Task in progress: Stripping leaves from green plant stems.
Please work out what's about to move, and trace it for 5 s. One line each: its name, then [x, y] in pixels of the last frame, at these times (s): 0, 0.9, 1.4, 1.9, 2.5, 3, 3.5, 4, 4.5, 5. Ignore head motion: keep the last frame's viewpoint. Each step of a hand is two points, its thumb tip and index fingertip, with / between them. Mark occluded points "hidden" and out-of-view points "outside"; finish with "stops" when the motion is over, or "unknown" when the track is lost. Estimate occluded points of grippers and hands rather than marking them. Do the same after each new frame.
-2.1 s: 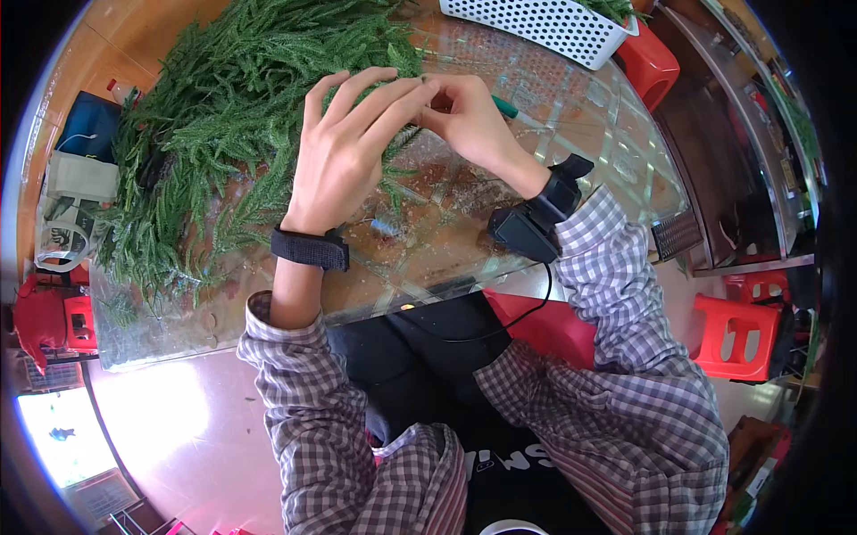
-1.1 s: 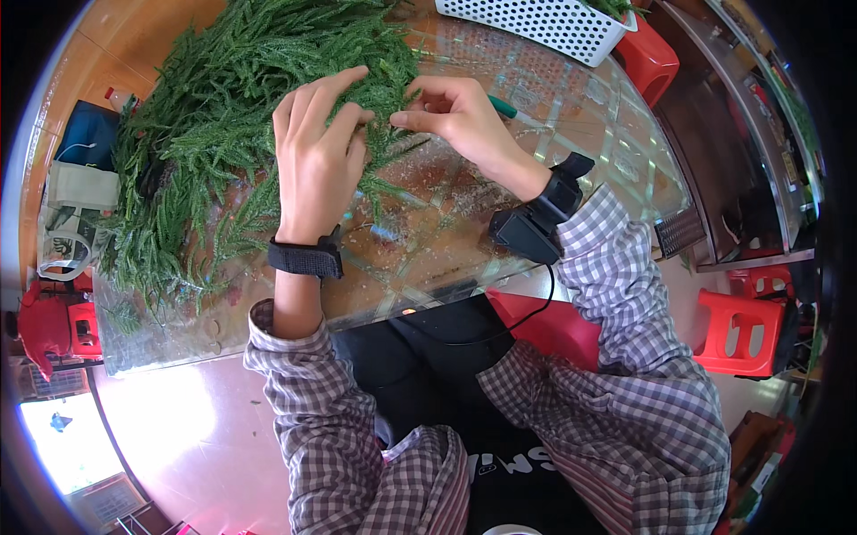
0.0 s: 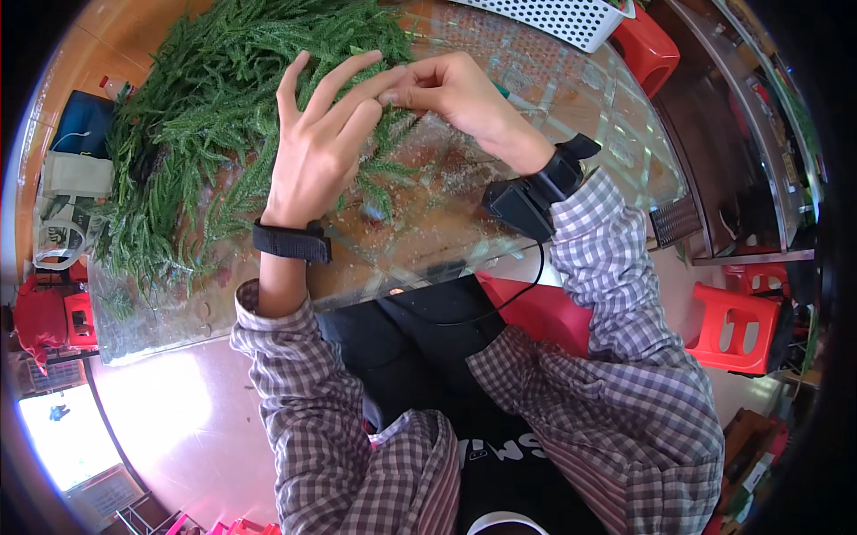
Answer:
small green branched sprig: [384, 138] [367, 138] [381, 123] [377, 120] [372, 118] [367, 119] [373, 124] [366, 126] [368, 125] [367, 133]
left hand: [359, 117]/[370, 112] [342, 113]/[354, 98] [360, 102]/[357, 87] [346, 103]/[347, 97] [342, 102]/[346, 96] [343, 107]/[346, 100] [352, 113]/[357, 106] [341, 108]/[347, 102] stops
right hand: [386, 98]/[385, 102] [374, 131]/[382, 95] [394, 106]/[401, 84] [390, 102]/[387, 73] [386, 109]/[382, 82] [382, 114]/[376, 69] [385, 112]/[381, 72] [381, 118]/[368, 79] [388, 110]/[379, 71] [385, 121]/[381, 90]

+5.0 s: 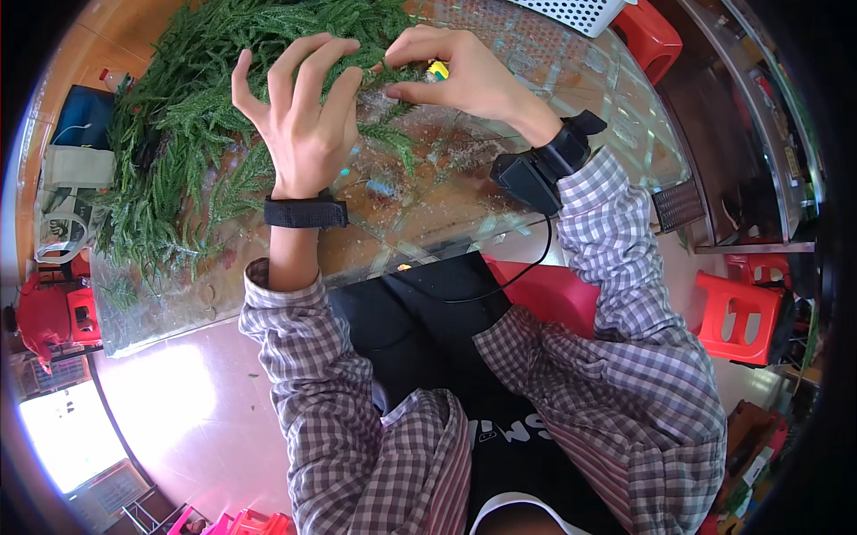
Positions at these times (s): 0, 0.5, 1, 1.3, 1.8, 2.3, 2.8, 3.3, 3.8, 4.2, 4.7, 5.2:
small green branched sprig: [374, 107] [385, 110] [376, 100] [379, 102] [406, 115] [402, 113] [408, 114] [412, 119] [380, 88] [375, 100] [393, 82] [412, 98]
left hand: [347, 82]/[356, 78] [342, 86]/[360, 76] [340, 82]/[353, 71] [341, 85]/[364, 65] [383, 104]/[413, 80] [382, 105]/[382, 90] [379, 104]/[375, 86] [378, 114]/[397, 89] [376, 84]/[361, 85] [376, 73]/[368, 89] [383, 69]/[368, 22] [385, 71]/[387, 22]
right hand: [392, 96]/[388, 66] [405, 89]/[383, 85] [396, 71]/[390, 73] [400, 72]/[408, 74] [418, 88]/[430, 89] [399, 94]/[413, 75] [411, 85]/[403, 75] [415, 105]/[408, 89] [406, 93]/[398, 74] [404, 86]/[402, 76] [417, 66]/[423, 56] [427, 60]/[416, 61]

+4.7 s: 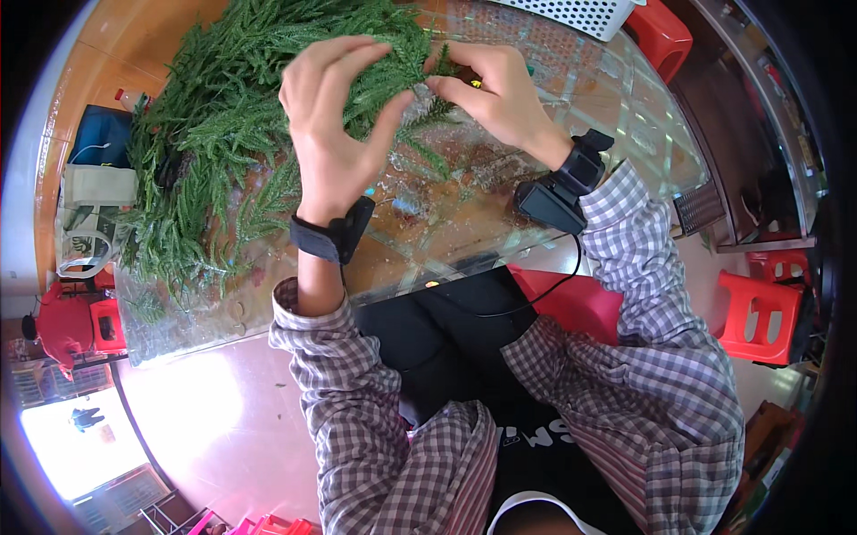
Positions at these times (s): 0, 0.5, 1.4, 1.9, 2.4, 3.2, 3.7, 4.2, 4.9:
small green branched sprig: [411, 103] [431, 118] [400, 109] [403, 125] [406, 130] [416, 159] [407, 138] [405, 122] [414, 134]
left hand: [401, 91]/[382, 45] [403, 92]/[401, 44] [385, 94]/[395, 46] [387, 99]/[411, 54] [383, 114]/[424, 57] [400, 146]/[405, 80] [394, 126]/[393, 60] [383, 102]/[381, 60] [387, 113]/[405, 87]
right hand: [434, 85]/[439, 74] [443, 78]/[432, 80] [413, 108]/[418, 99] [414, 113]/[421, 99] [419, 118]/[419, 102] [434, 140]/[418, 129] [426, 104]/[403, 96] [423, 105]/[425, 107] [426, 102]/[425, 112]

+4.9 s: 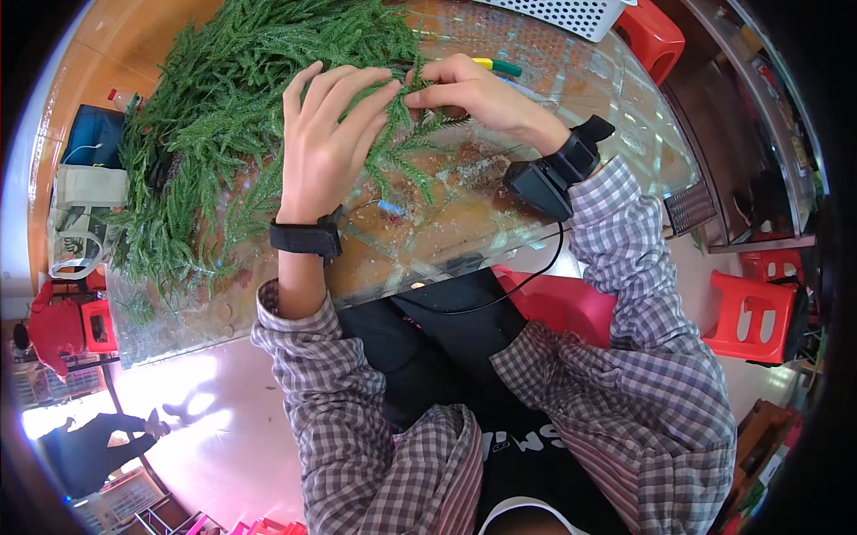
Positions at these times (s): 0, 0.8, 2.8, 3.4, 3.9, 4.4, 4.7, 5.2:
small green branched sprig: [400, 135] [401, 139] [412, 119] [409, 115] [410, 117] [408, 123] [405, 124] [401, 130]
left hand: [373, 114]/[392, 87] [377, 124]/[394, 95] [391, 104]/[396, 65] [384, 106]/[388, 71] [390, 103]/[389, 68] [389, 108]/[401, 68] [382, 105]/[398, 63] [376, 114]/[384, 81]
right hand: [413, 103]/[412, 113] [412, 113]/[414, 127] [410, 100]/[403, 87] [418, 90]/[416, 92] [417, 81]/[409, 95] [407, 109]/[413, 105] [401, 116]/[404, 98] [423, 108]/[404, 93]

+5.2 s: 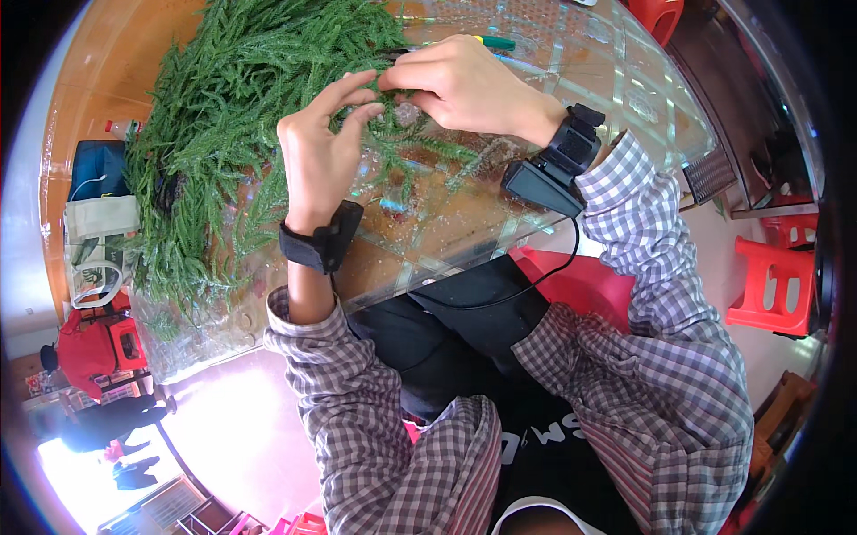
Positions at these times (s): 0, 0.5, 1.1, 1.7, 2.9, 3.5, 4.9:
small green branched sprig: [392, 123] [391, 123] [382, 106] [380, 104] [392, 117] [401, 122] [404, 139]
left hand: [364, 110]/[366, 75] [371, 107]/[368, 80] [374, 106]/[355, 67] [364, 99]/[346, 53] [351, 99]/[363, 77] [367, 108]/[381, 73] [373, 121]/[371, 107]
right hand: [412, 97]/[389, 84] [405, 93]/[380, 88] [401, 89]/[389, 74] [386, 93]/[375, 67] [384, 76]/[389, 88] [385, 85]/[389, 89] [387, 110]/[389, 109]

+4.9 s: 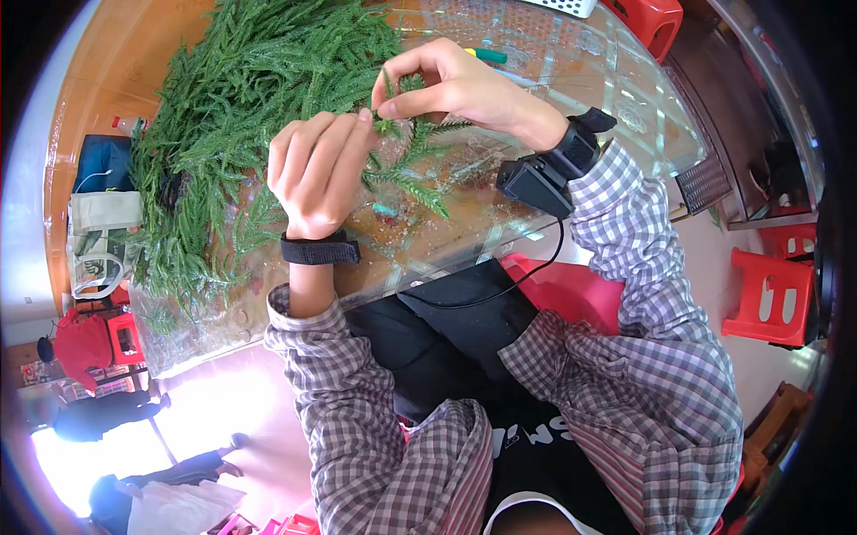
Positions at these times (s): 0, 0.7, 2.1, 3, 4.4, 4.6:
small green branched sprig: [395, 147] [381, 129] [387, 152] [380, 153] [361, 129] [361, 130]
left hand: [367, 130]/[365, 117] [358, 120]/[355, 106] [367, 131]/[365, 113] [359, 123]/[355, 124] [340, 102]/[349, 89] [336, 102]/[340, 93]
right hand: [380, 120]/[382, 119] [380, 116]/[391, 100] [379, 129]/[385, 118] [382, 130]/[386, 117] [359, 89]/[358, 98] [358, 91]/[353, 99]

